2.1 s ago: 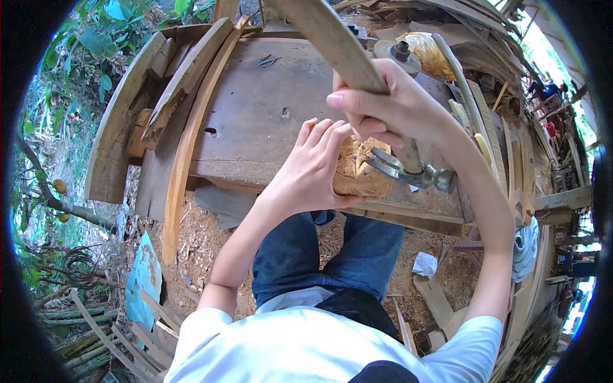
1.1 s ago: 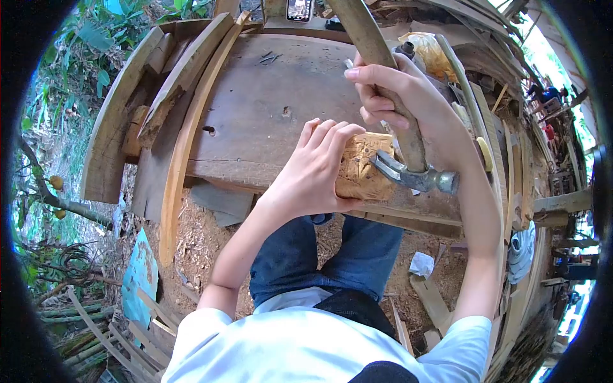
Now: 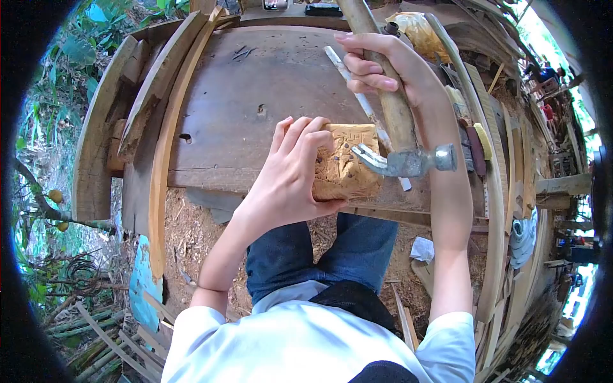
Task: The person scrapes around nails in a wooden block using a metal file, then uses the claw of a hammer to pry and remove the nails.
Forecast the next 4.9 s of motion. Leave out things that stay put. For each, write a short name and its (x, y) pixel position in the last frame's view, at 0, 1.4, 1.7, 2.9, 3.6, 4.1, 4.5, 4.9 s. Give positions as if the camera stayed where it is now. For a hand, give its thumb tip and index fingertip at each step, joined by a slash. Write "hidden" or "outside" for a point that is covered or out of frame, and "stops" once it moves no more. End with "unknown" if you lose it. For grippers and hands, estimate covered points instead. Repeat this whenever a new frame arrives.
claw hammer with wooden handle: (389, 88) (377, 80) (390, 74) (472, 112) (477, 114) (485, 116) (487, 118) (438, 121)
left hand: (339, 197)/(332, 137) (341, 203)/(328, 143) (341, 201)/(330, 140) (357, 190)/(329, 116) (356, 195)/(348, 117) (358, 197)/(346, 117) (358, 197)/(343, 126) unknown
right hand: (338, 39)/(366, 56) (342, 38)/(350, 46) (349, 29)/(366, 48) (456, 68)/(459, 117) (483, 81)/(472, 111) (476, 79)/(466, 110) (472, 83)/(458, 113) (386, 119)/(390, 145)

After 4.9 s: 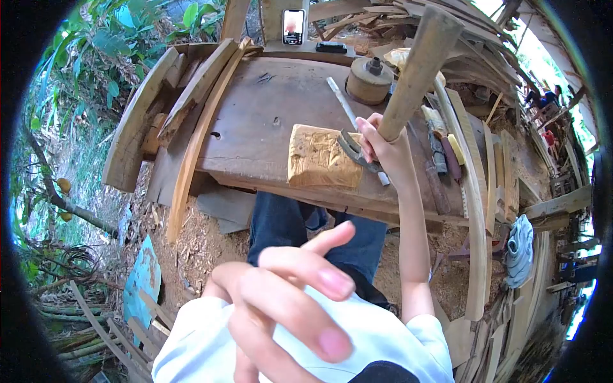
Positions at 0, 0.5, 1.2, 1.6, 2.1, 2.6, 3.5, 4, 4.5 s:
claw hammer with wooden handle: (395, 120) (397, 123) (395, 121) (396, 121) (395, 119) (393, 124) (403, 122) (407, 124) (405, 126)
left hand: outside outside (322, 361)/(345, 353) (320, 381)/(355, 359) (331, 188)/(318, 119) (326, 167)/(321, 122) (355, 137)/(353, 130) (355, 136)/(354, 142) (350, 106)/(334, 119)

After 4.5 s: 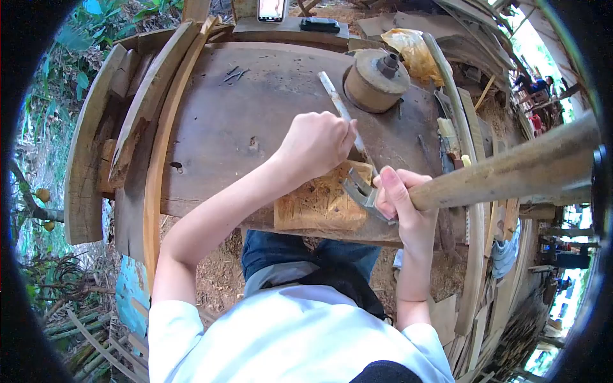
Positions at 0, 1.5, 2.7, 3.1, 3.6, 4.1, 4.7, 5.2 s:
claw hammer with wooden handle: (441, 191) (443, 166) (433, 168) (433, 162) (430, 153) (432, 153) (442, 154) (455, 158)
left hand: (355, 125)/(332, 140) (320, 234)/(327, 155) (326, 226)/(311, 155) (325, 234)/(299, 146) (322, 228)/(303, 145) (325, 229)/(303, 145) (326, 230)/(304, 146) (358, 192)/(323, 144)
right hand: (385, 166)/(385, 204) (383, 162)/(390, 201) (388, 145)/(389, 181) (400, 133)/(394, 171) (373, 151)/(386, 177) (376, 139)/(392, 167) (534, 136)/(566, 96) unknown

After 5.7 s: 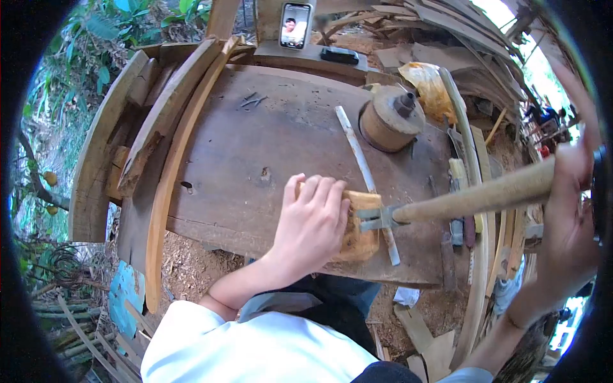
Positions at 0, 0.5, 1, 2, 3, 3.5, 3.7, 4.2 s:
claw hammer with wooden handle: (460, 203) (436, 185) (450, 233) (462, 240) (468, 262) (463, 263) (462, 263) (452, 253)
scarred wooden block: (337, 225) (342, 219) (344, 220) (342, 226) (325, 219) stops
small metal nail: hidden hidden hidden (375, 227) (358, 238) (355, 236) (343, 224) hidden
left hand: (345, 205)/(340, 187) (346, 207)/(344, 184) (348, 212)/(344, 187) (349, 200)/(349, 188) (349, 237)/(347, 235) (346, 236)/(338, 237) (335, 227)/(340, 222) (240, 153)/(238, 147)
right hand: (573, 147)/(569, 105) (529, 186)/(550, 148) (544, 156)/(545, 150) (544, 250)/(542, 238) (545, 268)/(537, 274) (543, 267)/(536, 274) (548, 268)/(540, 270) (548, 254)/(539, 261)

